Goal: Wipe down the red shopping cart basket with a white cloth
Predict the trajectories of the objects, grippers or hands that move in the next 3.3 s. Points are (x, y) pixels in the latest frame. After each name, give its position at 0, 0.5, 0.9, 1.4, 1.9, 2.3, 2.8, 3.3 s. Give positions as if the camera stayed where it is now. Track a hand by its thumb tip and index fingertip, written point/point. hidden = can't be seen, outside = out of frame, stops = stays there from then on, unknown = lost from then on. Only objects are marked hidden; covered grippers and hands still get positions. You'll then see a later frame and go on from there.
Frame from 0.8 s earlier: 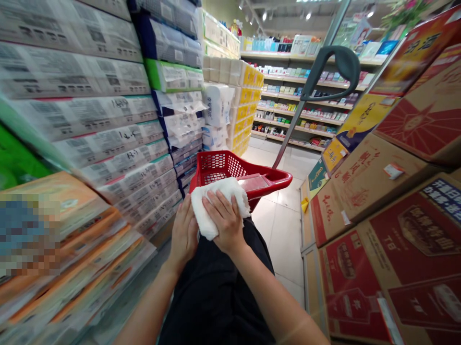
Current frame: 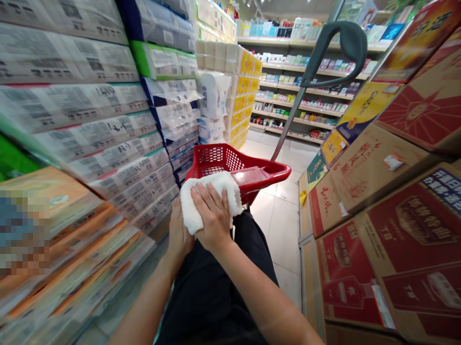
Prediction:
white cloth: (210, 198) (250, 189) (213, 198) (257, 186) (214, 196) (256, 187) (212, 200) (251, 190)
right hand: (193, 215)/(193, 191) (244, 202)/(239, 183) (199, 213)/(196, 190) (249, 199)/(246, 180) (199, 211)/(194, 188) (249, 200)/(246, 180) (200, 216)/(195, 194) (240, 202)/(237, 182)

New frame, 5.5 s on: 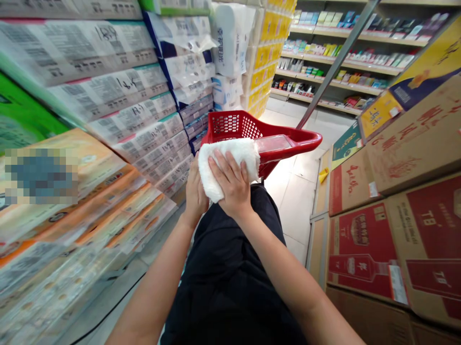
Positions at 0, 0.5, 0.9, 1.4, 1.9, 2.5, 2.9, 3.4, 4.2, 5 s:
white cloth: (228, 166) (267, 159) (229, 164) (268, 156) (239, 166) (227, 165) (268, 157) (250, 164) (262, 162) (246, 164)
red shopping cart: (249, 138) (248, 140) (249, 136) (249, 137) (248, 138) (249, 137) (249, 138) (251, 137) (247, 133) (240, 130)
left hand: (205, 181)/(206, 157) (206, 179)/(206, 154) (204, 182)/(205, 157) (205, 179)/(207, 155) (204, 179)/(207, 156) (206, 182)/(205, 158) (205, 179)/(207, 155) (204, 179)/(206, 155) (232, 179)/(236, 155) (227, 179)/(228, 152)
right hand: (213, 184)/(208, 160) (252, 176)/(251, 153) (213, 181)/(209, 158) (255, 173)/(251, 148) (230, 181)/(222, 159) (209, 181)/(205, 154) (257, 174)/(253, 150) (239, 181)/(235, 159) (248, 178)/(246, 153) (234, 179)/(232, 155)

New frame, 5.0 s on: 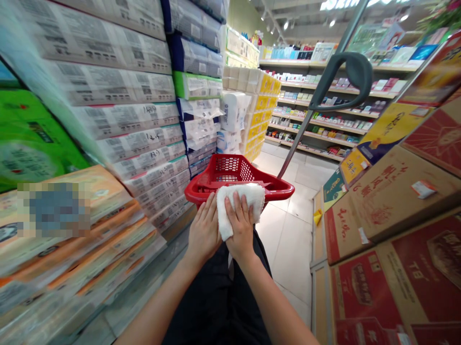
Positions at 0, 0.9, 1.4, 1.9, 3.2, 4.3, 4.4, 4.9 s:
white cloth: (240, 207) (242, 201) (279, 198) (261, 198) (256, 201) (256, 201) (274, 200) (243, 201)
left hand: (223, 220)/(225, 197) (219, 212)/(223, 191) (223, 212)/(225, 191) stops
right hand: (229, 220)/(228, 198) (229, 213)/(228, 192) (270, 208)/(271, 189) (255, 208)/(251, 191) (243, 213)/(244, 191) (247, 214)/(246, 196) (264, 211)/(266, 193) (229, 214)/(229, 193)

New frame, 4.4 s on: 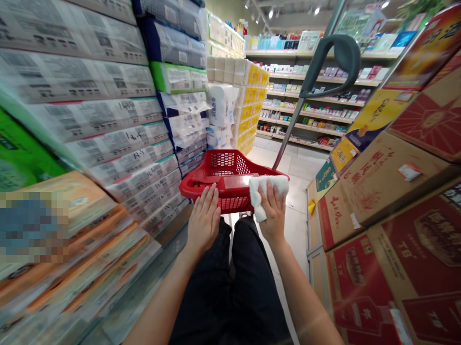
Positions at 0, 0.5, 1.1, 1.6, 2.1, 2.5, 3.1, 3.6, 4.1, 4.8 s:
white cloth: (268, 194) (236, 197) (262, 193) (272, 189) (234, 197) (280, 190) (250, 194) (266, 193) (269, 190) (248, 193)
right hand: (259, 206)/(259, 187) (222, 212)/(220, 191) (250, 205)/(252, 182) (268, 200)/(263, 181) (223, 210)/(219, 187) (273, 201)/(272, 182) (240, 207)/(239, 188) (253, 204)/(256, 181) (264, 202)/(261, 183) (241, 206)/(237, 187)

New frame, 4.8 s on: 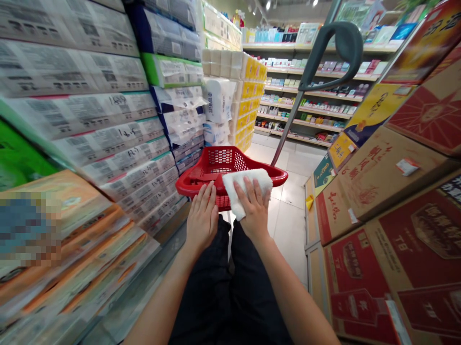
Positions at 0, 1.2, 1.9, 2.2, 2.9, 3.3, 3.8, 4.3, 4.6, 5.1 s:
white cloth: (246, 190) (275, 186) (279, 186) (249, 191) (274, 186) (239, 184) (248, 184) (261, 182) (262, 183) (267, 184)
left hand: (215, 208)/(216, 186) (216, 207)/(216, 186) (217, 208)/(217, 186) (216, 208)/(215, 187) (216, 207)/(215, 186) (215, 208)/(216, 188) (215, 208)/(214, 187) (215, 209)/(214, 188) (208, 210)/(207, 190) (210, 213)/(212, 194)
right hand: (239, 203)/(235, 184) (266, 198)/(266, 177) (274, 198)/(272, 179) (237, 204)/(236, 182) (265, 199)/(265, 177) (233, 197)/(223, 179) (236, 194)/(233, 173) (257, 193)/(249, 174) (256, 193)/(251, 174) (259, 195)/(254, 176)

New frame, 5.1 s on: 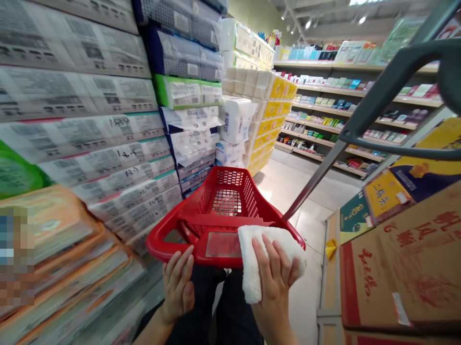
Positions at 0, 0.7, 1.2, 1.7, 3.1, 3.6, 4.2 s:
white cloth: (270, 258) (257, 260) (261, 257) (218, 258) (263, 261) (271, 257) (223, 264)
red shopping cart: (226, 217) (212, 216) (214, 218) (217, 220) (207, 230) (210, 229) (212, 224)
left hand: (186, 280)/(191, 259) (177, 287)/(180, 263) (182, 281)/(186, 257) (186, 285)/(193, 261) (179, 293)/(184, 266) stops
right hand: (257, 271)/(254, 242) (244, 268)/(245, 244) (250, 268)/(250, 241) (193, 275)/(189, 243) (249, 278)/(247, 239) (267, 271)/(256, 240) (212, 285)/(202, 252)

